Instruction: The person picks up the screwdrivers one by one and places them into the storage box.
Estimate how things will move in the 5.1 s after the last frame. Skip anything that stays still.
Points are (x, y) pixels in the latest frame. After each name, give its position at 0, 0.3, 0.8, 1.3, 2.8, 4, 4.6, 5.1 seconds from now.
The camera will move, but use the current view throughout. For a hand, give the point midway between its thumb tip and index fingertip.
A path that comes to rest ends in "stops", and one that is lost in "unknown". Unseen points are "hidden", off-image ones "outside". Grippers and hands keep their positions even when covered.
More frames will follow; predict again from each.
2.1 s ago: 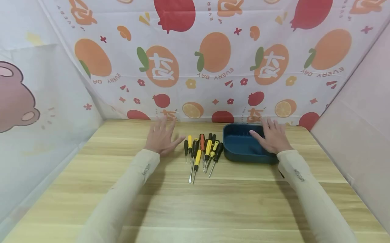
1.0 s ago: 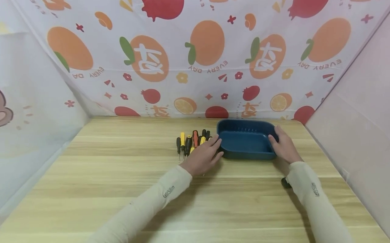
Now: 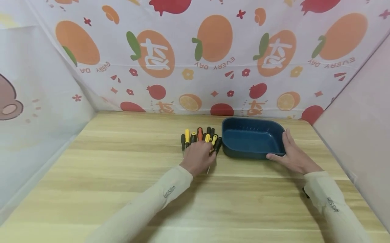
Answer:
black-handled screwdriver: (218, 145) (218, 145) (220, 142) (219, 134) hidden hidden hidden hidden
left hand: (202, 155) (205, 154) (207, 154) (203, 143) (243, 147) (228, 129) (199, 148) (200, 152)

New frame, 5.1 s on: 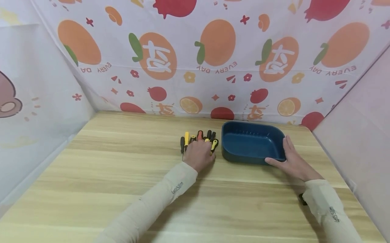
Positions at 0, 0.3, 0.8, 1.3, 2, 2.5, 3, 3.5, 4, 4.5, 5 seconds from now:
yellow and black patterned screwdriver: (215, 145) (215, 146) (213, 144) (226, 131) (254, 135) (257, 146) (259, 153) (259, 154) (252, 154) stops
yellow screwdriver with black collar: (207, 140) (207, 140) (207, 140) (207, 140) (207, 140) (207, 140) (207, 140) (207, 140) (207, 140) (207, 148) (207, 154)
left hand: (200, 155) (200, 155) (200, 152) (212, 140) (239, 138) (242, 148) (243, 153) (243, 153) (239, 136) (204, 138) (191, 156)

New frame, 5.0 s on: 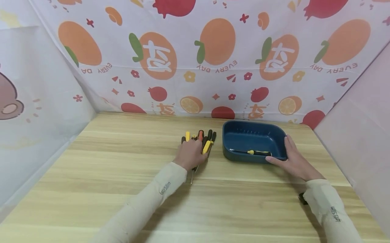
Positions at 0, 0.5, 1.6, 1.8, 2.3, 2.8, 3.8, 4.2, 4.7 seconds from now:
yellow screwdriver with black collar: (206, 148) (206, 149) (241, 129) (249, 130) (257, 140) (258, 147) stops
left hand: (191, 154) (191, 156) (225, 134) (233, 134) (241, 142) (242, 147) (240, 133) (212, 131) (180, 149)

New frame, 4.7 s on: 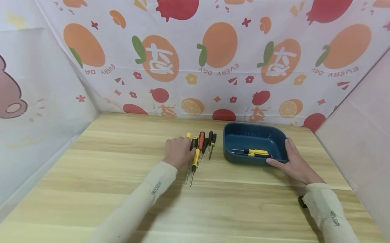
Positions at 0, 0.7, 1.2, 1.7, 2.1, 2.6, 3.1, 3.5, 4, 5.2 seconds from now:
large black screwdriver with yellow cap: (194, 142) (195, 147) (199, 142) (217, 131) (242, 125) (264, 131) (265, 139) (262, 144) (261, 147) (257, 147)
left hand: (181, 151) (180, 155) (183, 151) (200, 140) (226, 130) (248, 133) (249, 141) (246, 144) (246, 145) (211, 128)

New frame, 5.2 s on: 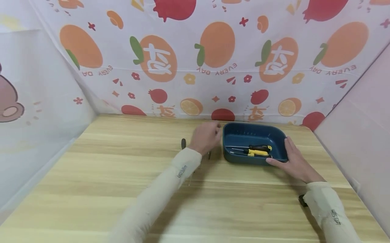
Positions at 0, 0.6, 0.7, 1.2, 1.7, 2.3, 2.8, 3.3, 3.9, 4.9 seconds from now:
small dark-handled screwdriver: (183, 144) (184, 142) (184, 143) (184, 140) (205, 126) (240, 122) (255, 137) (256, 144) (256, 145) (253, 144)
left hand: (210, 129) (173, 146) (173, 148) (172, 146) (192, 133) (227, 126) (240, 137) (241, 141) (241, 142) (196, 129)

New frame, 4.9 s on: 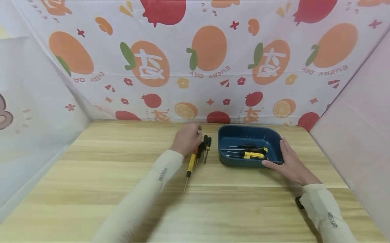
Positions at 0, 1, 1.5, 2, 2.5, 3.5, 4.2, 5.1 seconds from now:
slim yellow-handled screwdriver: hidden (189, 147) (193, 134) (225, 124) (248, 133) (248, 143) stops
left hand: (190, 132) (177, 157) (181, 144) (210, 131) (229, 136) (231, 143) (229, 134) (179, 164)

